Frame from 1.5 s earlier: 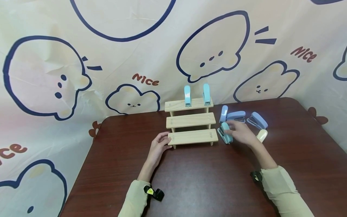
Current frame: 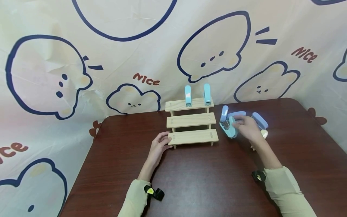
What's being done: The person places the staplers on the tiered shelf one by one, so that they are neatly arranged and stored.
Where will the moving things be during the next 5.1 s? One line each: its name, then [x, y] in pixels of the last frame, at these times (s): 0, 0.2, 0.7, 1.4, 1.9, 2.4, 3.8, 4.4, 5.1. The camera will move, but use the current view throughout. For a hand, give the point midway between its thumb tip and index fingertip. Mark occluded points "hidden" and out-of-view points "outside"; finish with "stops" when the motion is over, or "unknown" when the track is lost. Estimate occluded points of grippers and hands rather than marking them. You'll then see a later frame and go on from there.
light turquoise stapler: [229, 128] [230, 127] [232, 124] [232, 118] [231, 117] [230, 114] [229, 102] [227, 100] [225, 97]
right hand: [230, 120] [230, 118] [233, 115] [234, 109] [232, 107] [231, 104] [231, 92] [229, 89] [228, 86]

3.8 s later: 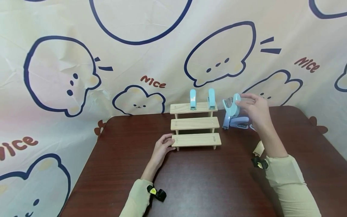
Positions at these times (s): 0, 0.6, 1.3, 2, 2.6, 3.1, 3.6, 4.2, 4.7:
light turquoise stapler: [233, 107] [231, 105] [230, 102] [227, 99] [222, 97] [216, 96] [206, 96] [190, 98] [183, 99]
right hand: [235, 97] [233, 94] [232, 91] [229, 89] [223, 87] [217, 86] [206, 86] [189, 90] [179, 91]

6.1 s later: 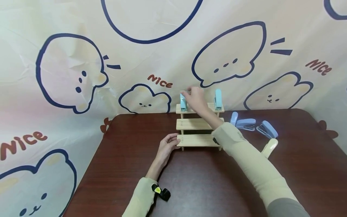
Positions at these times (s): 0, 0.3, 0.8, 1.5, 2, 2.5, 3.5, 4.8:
periwinkle blue stapler: [268, 130] [268, 130] [268, 130] [268, 130] [269, 127] [270, 128] [275, 127] [277, 121]
right hand: [180, 91] [205, 92] [247, 107] [266, 116] [264, 124] [265, 128] [272, 126] [273, 117]

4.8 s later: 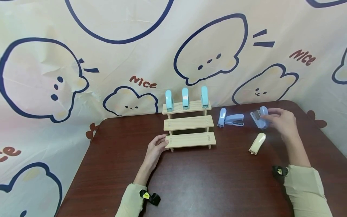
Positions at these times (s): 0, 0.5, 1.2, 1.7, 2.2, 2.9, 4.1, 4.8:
periwinkle blue stapler: [260, 118] [258, 118] [255, 116] [251, 112] [238, 108] [229, 111] [215, 116] [215, 117]
right hand: [261, 112] [258, 111] [255, 109] [252, 105] [239, 100] [229, 104] [214, 110] [213, 110]

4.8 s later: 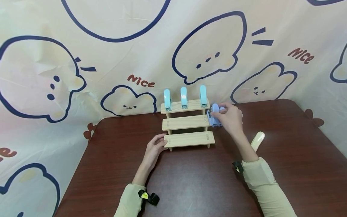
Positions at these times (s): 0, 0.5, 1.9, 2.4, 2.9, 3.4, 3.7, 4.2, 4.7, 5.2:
right hand: [212, 109] [209, 110] [216, 106] [223, 105] [227, 105] [228, 106] [228, 107] [229, 108] [229, 110] [231, 111]

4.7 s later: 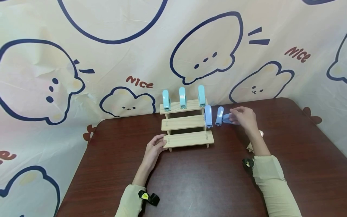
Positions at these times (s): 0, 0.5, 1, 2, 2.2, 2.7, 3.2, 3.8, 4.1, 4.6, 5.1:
right hand: [228, 109] [229, 110] [229, 111] [226, 112] [226, 113] [226, 116] [225, 118] [225, 118] [228, 117] [229, 114] [230, 111]

